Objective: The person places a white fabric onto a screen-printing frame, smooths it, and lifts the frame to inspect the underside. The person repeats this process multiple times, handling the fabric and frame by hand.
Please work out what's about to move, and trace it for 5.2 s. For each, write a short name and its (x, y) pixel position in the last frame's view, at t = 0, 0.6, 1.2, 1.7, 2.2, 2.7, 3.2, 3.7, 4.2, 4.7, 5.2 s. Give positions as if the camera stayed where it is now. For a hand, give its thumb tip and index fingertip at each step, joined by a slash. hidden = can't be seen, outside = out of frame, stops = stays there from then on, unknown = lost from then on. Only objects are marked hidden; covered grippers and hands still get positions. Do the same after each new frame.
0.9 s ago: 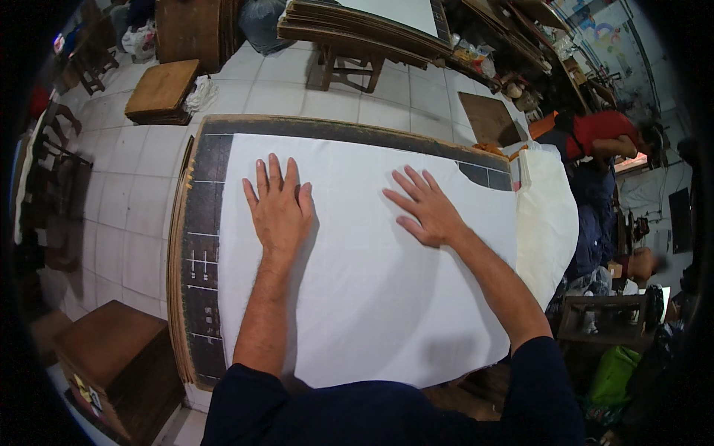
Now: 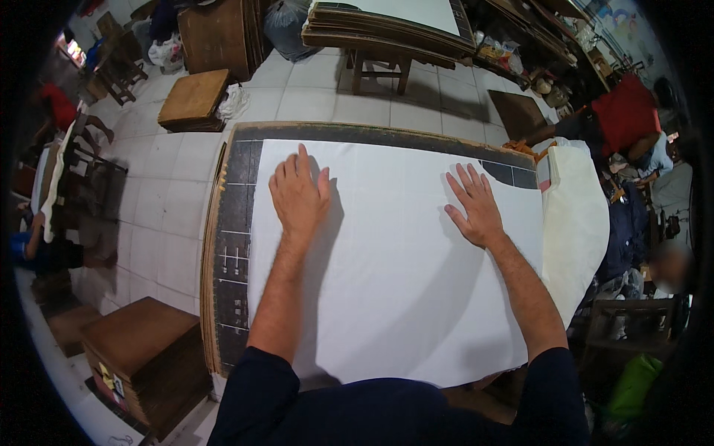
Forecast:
white fabric piece: (390, 259) (394, 259) (399, 271) (436, 282) (442, 296) (433, 277) (400, 259) (400, 259) (389, 254) (385, 274) (376, 279)
dark screen-printing board with white markings: (375, 250) (375, 250) (375, 250) (375, 250) (375, 250) (375, 250) (375, 250) (375, 250) (368, 244) (364, 263) (351, 273)
left hand: (325, 175)/(303, 150) (327, 166)/(306, 137) (364, 171)/(345, 138) (377, 265)/(374, 230) (407, 377)/(423, 351) (462, 362)/(479, 337) (486, 384)/(497, 363) (271, 348)/(245, 341) (217, 333)/(213, 323) (210, 342)/(208, 334) (215, 387)/(208, 389)
right hand: (449, 208)/(450, 176) (446, 207)/(449, 175) (440, 224)/(451, 193) (502, 313)/(526, 300) (527, 348)/(522, 345) (514, 341)/(507, 343) (524, 309)/(518, 306) (536, 294)/(525, 284) (530, 300)/(514, 295) (450, 284)/(472, 260) (257, 252)/(250, 217)

